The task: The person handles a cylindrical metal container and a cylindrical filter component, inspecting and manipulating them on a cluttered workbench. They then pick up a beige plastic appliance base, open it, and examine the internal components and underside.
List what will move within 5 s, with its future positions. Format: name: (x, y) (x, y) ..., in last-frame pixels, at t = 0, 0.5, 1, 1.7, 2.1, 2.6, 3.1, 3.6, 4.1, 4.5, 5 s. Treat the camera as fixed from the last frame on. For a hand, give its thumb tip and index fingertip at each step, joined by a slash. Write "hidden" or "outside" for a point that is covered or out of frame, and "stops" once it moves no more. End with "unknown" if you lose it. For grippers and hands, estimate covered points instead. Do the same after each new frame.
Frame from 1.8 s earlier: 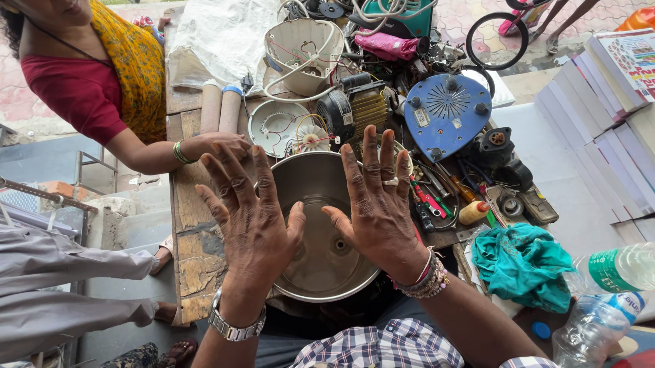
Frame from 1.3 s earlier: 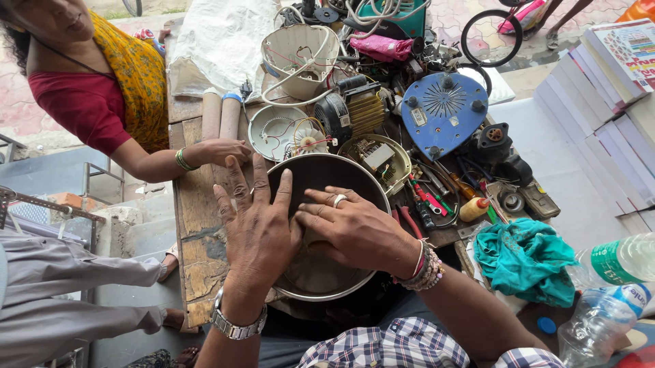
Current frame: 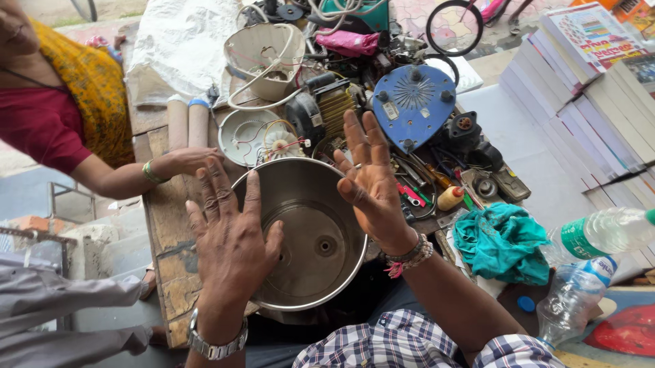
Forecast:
cylindrical steel container: (297, 233) (297, 233) (297, 233) (297, 233) (297, 233) (297, 233) (311, 226) (310, 226) (313, 220) (314, 218) (308, 222)
left hand: (280, 224)/(251, 172) (280, 227)/(266, 184) (280, 226)/(266, 188) (266, 220)/(268, 206) (273, 210)/(251, 201) (233, 239)/(229, 183) (224, 246)/(255, 227) (176, 284)/(160, 259) (234, 261)/(251, 229) (244, 259)/(254, 234) (257, 281)/(260, 264)
right hand: (346, 186)/(368, 114) (308, 242)/(304, 205) (296, 234)/(284, 193) (300, 229)/(294, 212) (307, 207)/(316, 164) (355, 202)/(346, 136) (379, 220)/(347, 213) (421, 213)/(413, 182) (380, 212)/(353, 202) (368, 219)/(345, 210) (359, 256)/(355, 257)

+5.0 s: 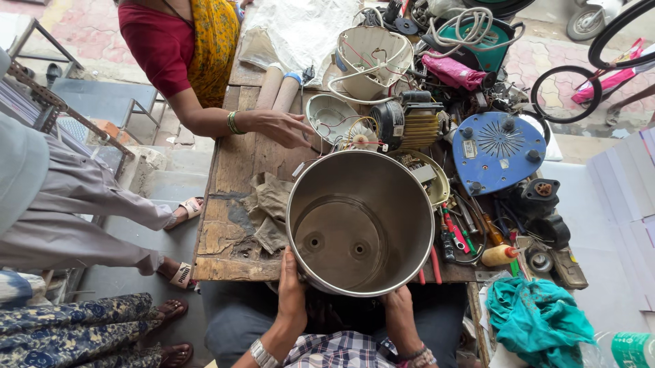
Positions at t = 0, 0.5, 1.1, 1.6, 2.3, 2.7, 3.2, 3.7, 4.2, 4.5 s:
cylindrical steel container: (360, 223) (363, 222) (363, 222) (363, 222) (358, 222) (341, 212) (196, 212) (198, 138) (206, 141) (205, 140)
left hand: (286, 257)/(291, 243) (322, 285)/(299, 230) (339, 287)/(305, 254) (342, 296)/(322, 221) (353, 296)/(346, 284) (344, 280)/(323, 280) (135, 209)/(116, 205) (245, 147)/(220, 150) (299, 62)/(301, 62) (308, 190)/(306, 186)
right hand: (383, 276)/(377, 275) (379, 299)/(377, 291) (379, 304)/(380, 298) (377, 305)/(378, 298) (377, 306)/(378, 300) (375, 305)/(376, 299) (371, 306)/(372, 299) (375, 306)/(376, 299) (375, 311)/(376, 303) (372, 312)/(373, 303)

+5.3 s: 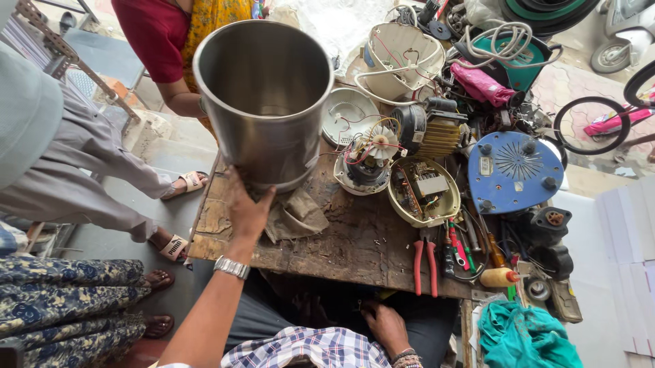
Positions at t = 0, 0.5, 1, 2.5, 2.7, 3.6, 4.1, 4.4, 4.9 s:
beige cloth rag: (297, 217) (302, 213) (290, 197) (327, 253) (348, 258) (341, 268) (340, 276) (343, 270) (291, 243)
left hand: (276, 188)/(228, 167) (317, 230)/(294, 194) (281, 192)/(286, 190) (320, 230)/(328, 246) (319, 246)/(337, 245) (333, 274)/(336, 263) (331, 289)/(337, 270) (331, 282)/(338, 268) (290, 239)/(290, 228)
right hand: (363, 310)/(364, 303) (363, 310)/(364, 303) (361, 306)/(362, 298) (316, 322)/(329, 268) (323, 309)/(352, 254) (319, 324)/(345, 266) (323, 327)/(353, 265) (320, 326)/(351, 263) (355, 300)/(366, 265)

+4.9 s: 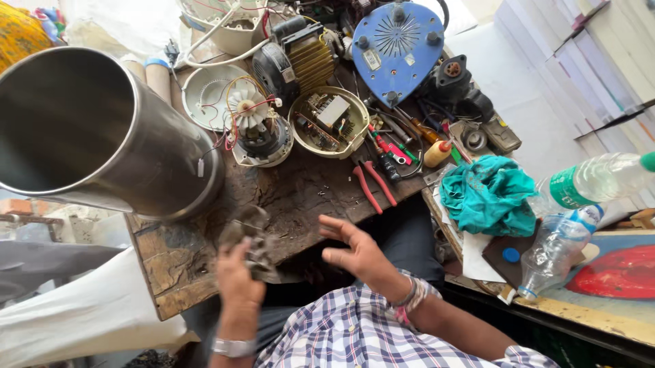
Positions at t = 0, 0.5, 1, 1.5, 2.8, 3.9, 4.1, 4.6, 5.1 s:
beige cloth rag: (250, 241) (313, 240) (360, 212) (396, 126) stops
left hand: (246, 239)/(241, 229) (316, 260)/(321, 240) (329, 276)/(332, 235) (187, 245)/(215, 218) (254, 141)/(264, 141) (250, 142)/(238, 135) (243, 134)/(236, 131) (234, 117)/(226, 120) (238, 123)/(231, 117)
right hand: (324, 254)/(319, 218) (316, 278)/(305, 239) (375, 223)/(359, 210) (367, 225)/(362, 207) (394, 234)/(393, 228) stops

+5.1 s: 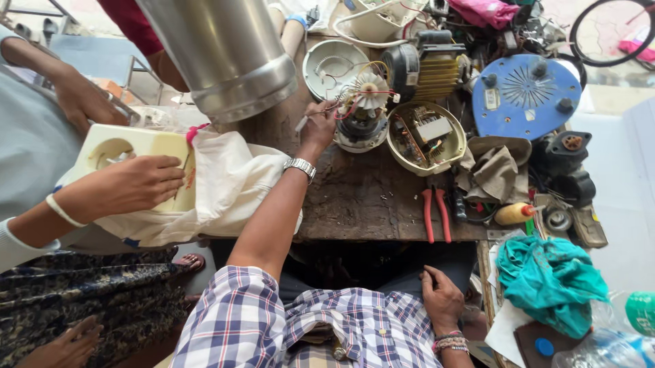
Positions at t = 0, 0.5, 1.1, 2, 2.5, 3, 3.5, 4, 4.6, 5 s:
left hand: (341, 105)/(338, 97) (337, 108)/(336, 102) (338, 108)/(336, 103) (383, 151)/(385, 137) (320, 153)/(316, 153) (308, 117)/(289, 93) (330, 200)/(321, 180) (355, 257)/(336, 266) (366, 256)/(357, 257) (404, 234)/(406, 226)
right hand: (427, 272)/(428, 267) (425, 273)/(427, 268) (425, 273)/(427, 268) (425, 273)/(426, 267) (418, 271)/(420, 265) (422, 274)/(424, 269) (420, 277)/(422, 272) (392, 213)/(390, 195) (382, 211)/(382, 210) (428, 194)/(428, 184)

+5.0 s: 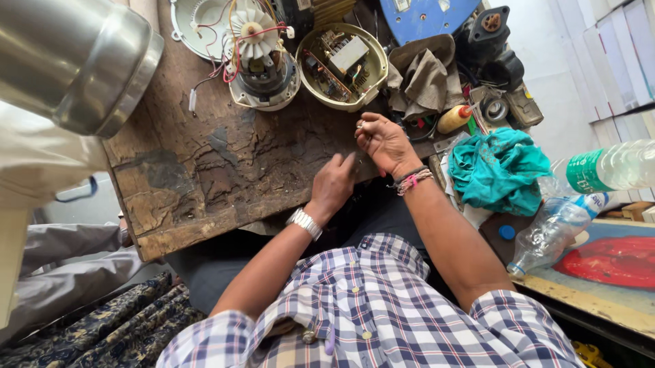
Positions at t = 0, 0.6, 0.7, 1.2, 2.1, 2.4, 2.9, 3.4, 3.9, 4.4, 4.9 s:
left hand: (354, 172)/(353, 162) (350, 161)/(348, 154) (340, 155)/(340, 150) (305, 171)/(303, 165) (307, 175)/(305, 170) (307, 176)/(305, 170) (309, 177)/(307, 171) (309, 175)/(308, 170) (310, 175)/(308, 170) (311, 175)/(309, 170) (317, 178)/(311, 180)
right hand: (362, 123)/(360, 113) (364, 120)/(356, 119) (345, 142)/(341, 132) (402, 169)/(393, 165) (502, 112)/(494, 111) (497, 110)/(490, 110) (524, 114)/(529, 104) (499, 119)/(512, 113) (497, 113)/(500, 110) (488, 133)/(493, 129) (371, 183)/(372, 173)

